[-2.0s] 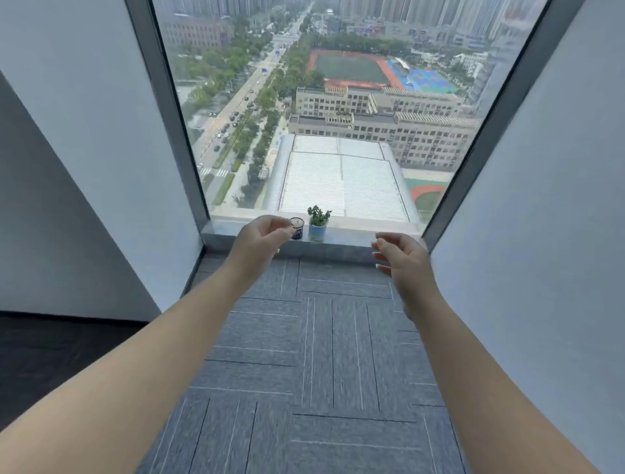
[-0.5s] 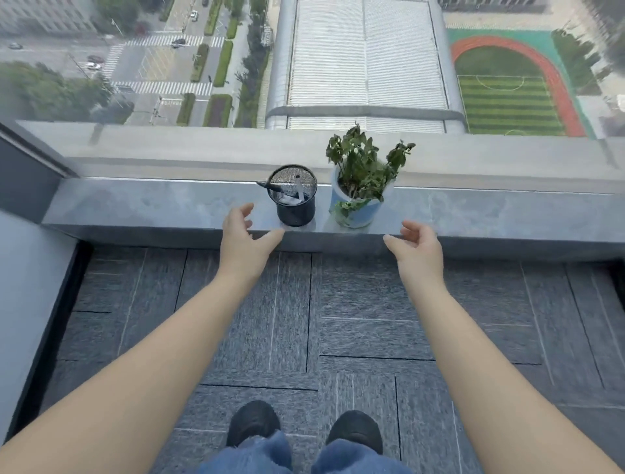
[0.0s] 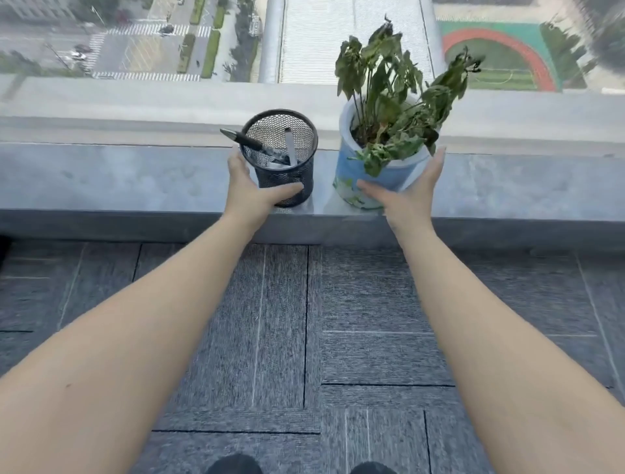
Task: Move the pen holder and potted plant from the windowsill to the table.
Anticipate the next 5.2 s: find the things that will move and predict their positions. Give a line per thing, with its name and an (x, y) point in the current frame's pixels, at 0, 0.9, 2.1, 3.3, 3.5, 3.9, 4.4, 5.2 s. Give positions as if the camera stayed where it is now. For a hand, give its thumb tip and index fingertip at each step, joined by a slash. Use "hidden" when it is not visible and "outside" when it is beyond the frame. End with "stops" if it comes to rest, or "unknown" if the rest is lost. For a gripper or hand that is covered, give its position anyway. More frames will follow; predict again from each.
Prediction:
black mesh pen holder: (281, 161) (263, 152) hidden hidden hidden hidden hidden hidden
plant in blue pot: (383, 142) (397, 120) hidden hidden hidden hidden hidden hidden
left hand: (303, 188)/(252, 154) (298, 173)/(247, 133) unknown
right hand: (358, 181)/(435, 147) (348, 164)/(420, 136) unknown

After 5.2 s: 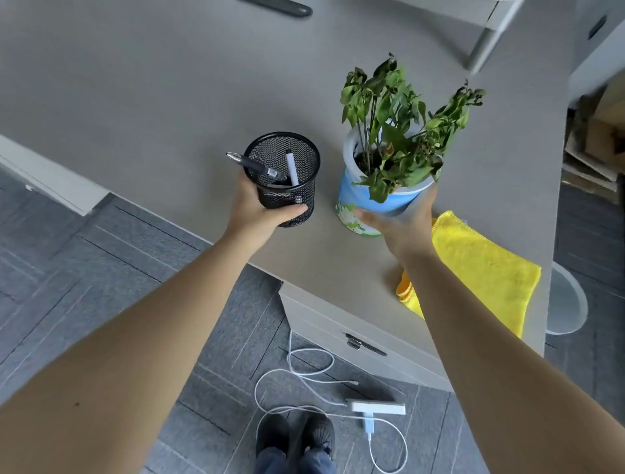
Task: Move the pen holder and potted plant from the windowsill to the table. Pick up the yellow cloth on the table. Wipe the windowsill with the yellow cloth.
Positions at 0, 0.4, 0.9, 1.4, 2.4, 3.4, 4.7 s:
yellow cloth: (476, 274) (476, 274) (479, 288) outside hidden outside outside
left hand: (309, 212)/(281, 180) (359, 258)/(333, 243) (437, 272)/(429, 266) (620, 387)/outside unknown
right hand: (354, 213)/(407, 171) (474, 275)/(506, 259) (505, 302)/(502, 308) outside unknown

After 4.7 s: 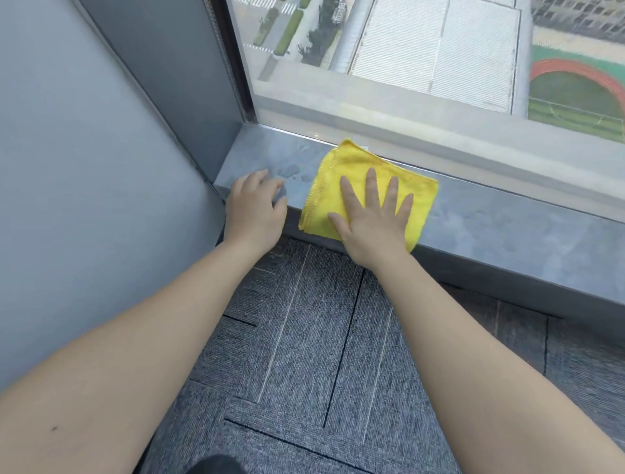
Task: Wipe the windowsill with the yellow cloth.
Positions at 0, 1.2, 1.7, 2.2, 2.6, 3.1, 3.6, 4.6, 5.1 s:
yellow cloth: (368, 197) (308, 170) (298, 161) (281, 177) (344, 179) (333, 192) (397, 196) (457, 212) (505, 234)
left hand: (279, 196)/(278, 182) (235, 206)/(231, 175) (217, 201)/(217, 176) (235, 200)/(225, 172) (262, 197)/(259, 172) (272, 186)/(266, 168) (309, 189)/(311, 168) (370, 193)/(366, 172) (432, 203)/(421, 176)
right hand: (332, 210)/(344, 174) (269, 175)/(269, 144) (259, 166)/(275, 134) (247, 195)/(233, 167) (306, 182)/(320, 151) (305, 198)/(294, 170) (359, 180)/(387, 158) (423, 192)/(463, 180) (470, 231)/(501, 203)

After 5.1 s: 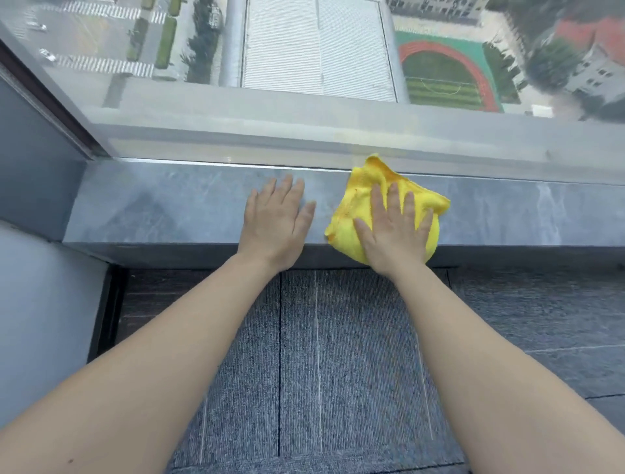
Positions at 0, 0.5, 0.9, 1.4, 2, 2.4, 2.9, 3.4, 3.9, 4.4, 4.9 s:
yellow cloth: (387, 211) (360, 206) (438, 221) (412, 205) (429, 233) (444, 212) (478, 224) (508, 212) (511, 229) (543, 214) (576, 226)
left hand: (310, 202)/(299, 177) (301, 211)/(284, 185) (362, 211)/(345, 190) (352, 217)/(323, 192) (376, 214)/(355, 189) (376, 206)/(356, 183) (437, 209)/(406, 185) (456, 230)/(429, 205) (481, 221)/(447, 196) (513, 224)/(479, 203) (532, 212)/(497, 205)
right hand: (357, 217)/(377, 184) (327, 205)/(343, 170) (415, 226)/(415, 192) (380, 198)/(403, 171) (408, 248)/(400, 210) (410, 204)/(432, 178) (454, 233)/(448, 198) (479, 197)/(504, 178) (491, 233)/(481, 202) (514, 199)/(539, 182) (550, 227)/(553, 199)

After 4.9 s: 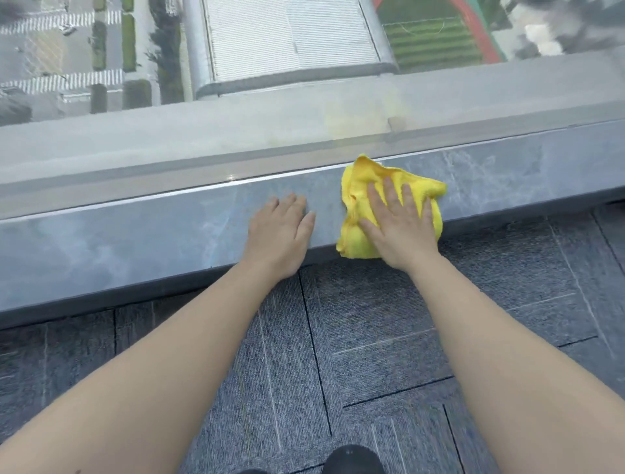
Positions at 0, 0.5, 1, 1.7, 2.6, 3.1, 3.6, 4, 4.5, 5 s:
yellow cloth: (391, 208) (384, 196) (432, 203) (423, 188) (484, 176) (511, 195) (549, 170) (524, 182) (597, 168) (564, 167)
left hand: (311, 212)/(303, 202) (316, 203)/(301, 184) (369, 196)/(343, 181) (371, 201)/(346, 185) (436, 184)/(403, 164) (475, 189)/(437, 167) (481, 177)/(451, 156) (496, 178)/(459, 154) (546, 174)/(518, 151) (564, 166)/(513, 144)
right hand: (360, 216)/(370, 181) (345, 184)/(375, 159) (405, 216)/(399, 180) (392, 191)/(400, 155) (455, 166)/(478, 141) (491, 203)/(482, 169) (518, 163)/(556, 141) (500, 183)/(488, 152) (565, 165)/(602, 143) (539, 163)/(541, 134)

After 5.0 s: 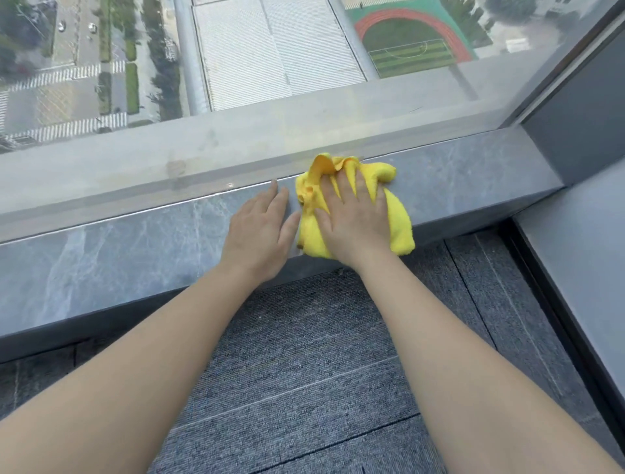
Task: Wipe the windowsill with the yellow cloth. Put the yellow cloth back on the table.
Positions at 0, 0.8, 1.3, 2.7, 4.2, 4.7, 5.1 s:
yellow cloth: (353, 206) (426, 183) (457, 193) (503, 163) hidden hidden hidden
left hand: (302, 214)/(284, 185) (356, 191)/(341, 162) (411, 196)/(387, 168) (457, 179)/(447, 165) unknown
right hand: (316, 204)/(324, 169) (391, 170)/(424, 145) (429, 192)/(454, 162) (479, 146)/(499, 128) unknown

